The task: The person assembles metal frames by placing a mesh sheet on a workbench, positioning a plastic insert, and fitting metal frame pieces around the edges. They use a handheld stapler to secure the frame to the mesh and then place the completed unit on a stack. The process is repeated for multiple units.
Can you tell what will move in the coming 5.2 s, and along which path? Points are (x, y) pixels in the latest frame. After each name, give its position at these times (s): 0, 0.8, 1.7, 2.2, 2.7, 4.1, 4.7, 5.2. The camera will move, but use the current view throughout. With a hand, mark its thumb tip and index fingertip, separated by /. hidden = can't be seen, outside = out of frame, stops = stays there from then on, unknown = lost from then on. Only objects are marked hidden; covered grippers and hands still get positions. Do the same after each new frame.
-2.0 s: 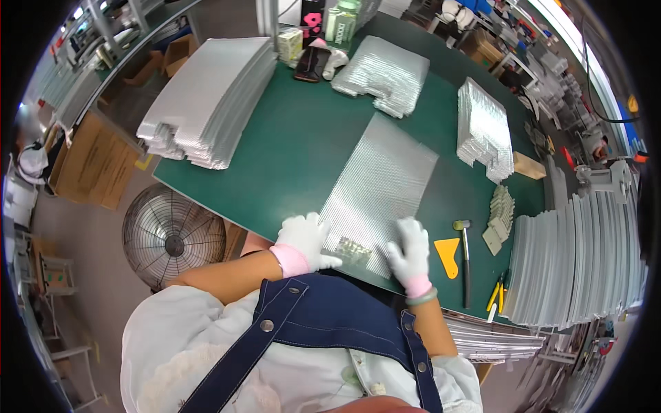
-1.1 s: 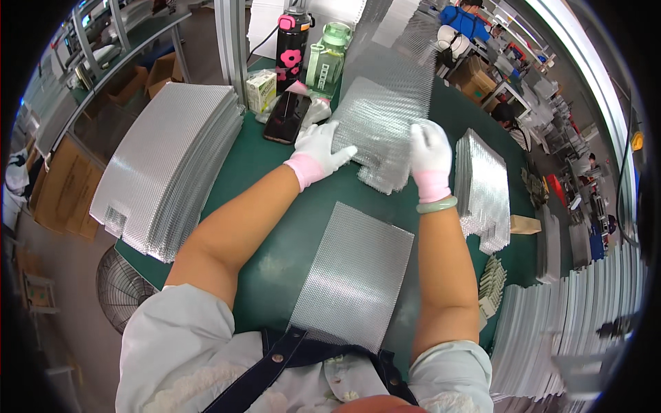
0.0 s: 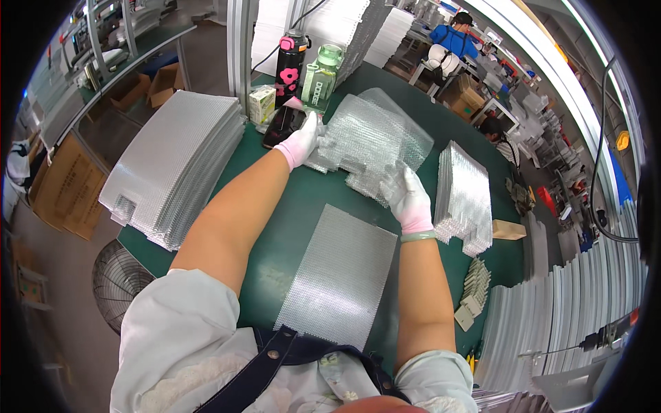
notched metal mesh sheet: (388, 136) (396, 153) (350, 290) (339, 287) (340, 281) stops
notched metal mesh sheet: (468, 194) (468, 194) (468, 194) (468, 194) (468, 194) (494, 160) (350, 216) (356, 269)
left hand: (316, 111)/(324, 119) (323, 133)/(331, 155) (306, 302)/(297, 275) (303, 299)/(293, 275) (299, 298)/(292, 272) (327, 297)/(337, 269) (346, 306)/(364, 273) (312, 311)/(291, 281)
right hand: (410, 169)/(399, 163) (423, 196)/(427, 182) (362, 324)/(388, 316) (355, 320)/(383, 311) (356, 323)/(387, 314) (499, 190)/(504, 187) (340, 367)/(342, 351) (364, 324)/(401, 309)

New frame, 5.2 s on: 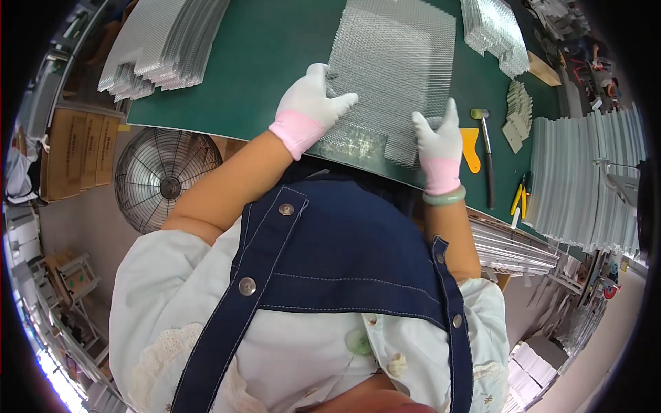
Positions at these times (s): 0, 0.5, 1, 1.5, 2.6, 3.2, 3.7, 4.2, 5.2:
notched metal mesh sheet: (390, 78) (378, 85) (376, 82) (378, 85) (378, 80) (389, 85) (379, 111) (364, 109) (369, 109)
gray-green plastic insert: (512, 136) (512, 136) (512, 136) (512, 136) (512, 136) (512, 136) (520, 138) (484, 156) (354, 175)
left hand: (352, 98)/(322, 74) (351, 99)/(321, 89) (344, 99)/(319, 88) (346, 99)/(316, 87) (349, 137)/(361, 126) (340, 160)/(339, 140) (329, 178)/(313, 180) (327, 156)/(331, 159) (336, 164)/(338, 168)
right hand: (413, 114)/(449, 103) (403, 114)/(437, 101) (400, 109)/(428, 102) (404, 109)/(434, 109) (382, 148)/(378, 133) (469, 120)/(476, 110) (506, 139)/(517, 133) (481, 160)/(475, 152) (360, 183)/(354, 173)

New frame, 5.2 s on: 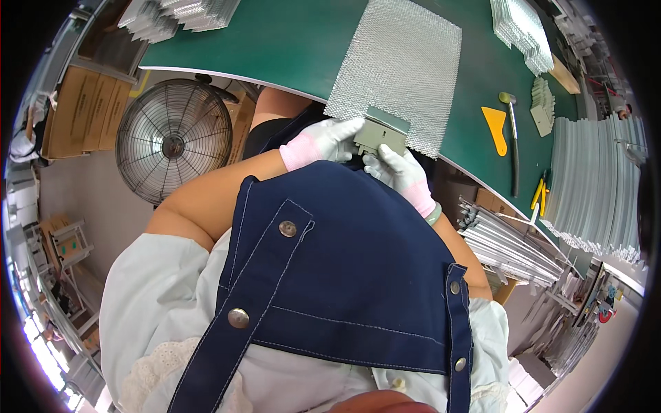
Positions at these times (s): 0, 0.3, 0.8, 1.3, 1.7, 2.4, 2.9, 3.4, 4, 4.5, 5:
gray-green plastic insert: (379, 137) (382, 139) (385, 137) (386, 122) (397, 136) (396, 153) (397, 149) (404, 139) (400, 152) (399, 145) (400, 147)
left hand: (360, 124)/(360, 132) (366, 133)/(359, 139) (364, 128)/(356, 141) (396, 104)/(416, 84) (399, 111)/(415, 91) (403, 127)/(414, 105) (406, 124)/(417, 100) (409, 115)/(421, 96) (406, 129)/(420, 108) (404, 121)/(417, 102) (379, 37)/(360, 25)
right hand: (385, 146)/(378, 137) (418, 137)/(395, 133) (409, 150)/(390, 153) (381, 123)/(359, 136) (400, 131)/(372, 147) (400, 147)/(383, 152) (404, 142)/(386, 143) (409, 136)/(390, 138) (405, 148)/(388, 148) (392, 148)/(380, 152) (465, 128)/(467, 126)

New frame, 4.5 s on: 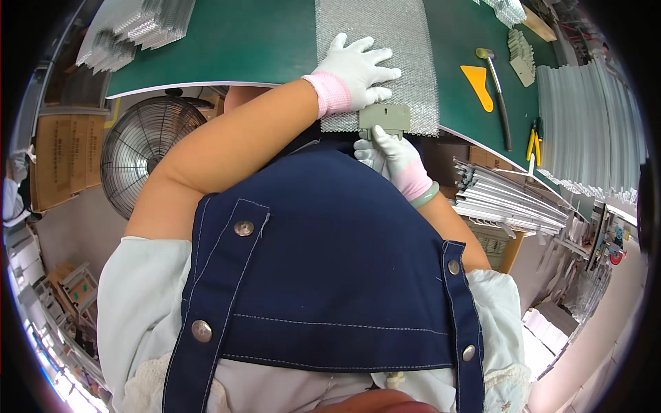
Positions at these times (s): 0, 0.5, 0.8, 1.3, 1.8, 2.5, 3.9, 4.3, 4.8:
notched metal mesh sheet: (376, 56) (376, 48) (370, 35) (379, 43) (386, 29) stops
gray-green plastic insert: (384, 118) (386, 119) (373, 108) (375, 106) (392, 80) stops
bendable metal frame strip: hidden hidden hidden hidden hidden (486, 213) (421, 157) (381, 120) (363, 156)
left hand: (384, 93)/(394, 71) (343, 13)/(321, 5) outside (356, 7)/outside (357, 27)/outside (424, 58)/(442, 25) (345, 69)/(351, 42) (337, 52)/(332, 33) (322, 104)/(313, 117)
right hand: (378, 121)/(366, 127) (449, 90)/(449, 87) (412, 52)/(430, 43) (417, 56)/(438, 56) (486, 206)/(483, 218) (455, 196)/(455, 203) (528, 202)/(560, 197) (450, 82)/(452, 63) (426, 128)/(439, 119)

